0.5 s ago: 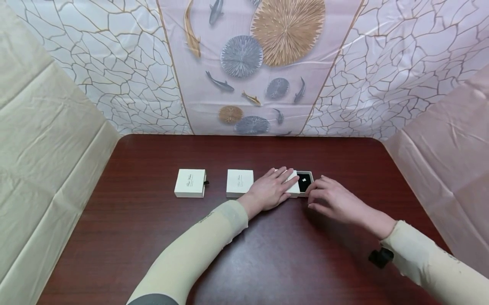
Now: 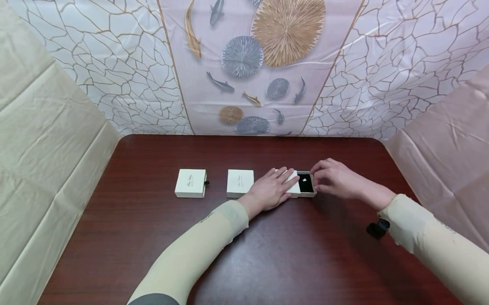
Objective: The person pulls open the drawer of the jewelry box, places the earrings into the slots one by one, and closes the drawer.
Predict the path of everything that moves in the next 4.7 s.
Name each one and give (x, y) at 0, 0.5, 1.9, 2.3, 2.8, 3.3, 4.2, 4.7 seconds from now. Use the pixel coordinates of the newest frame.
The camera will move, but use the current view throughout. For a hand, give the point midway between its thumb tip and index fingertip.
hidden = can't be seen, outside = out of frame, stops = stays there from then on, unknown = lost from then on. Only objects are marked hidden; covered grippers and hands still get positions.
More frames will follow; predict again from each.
right hand: (320, 188) (314, 183) (310, 184) (311, 184) (314, 179) (321, 181) (320, 184) (315, 183)

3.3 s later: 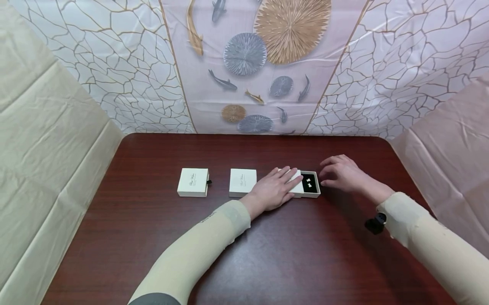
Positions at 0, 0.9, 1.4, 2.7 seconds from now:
right hand: (325, 181) (324, 184) (319, 183) (308, 183)

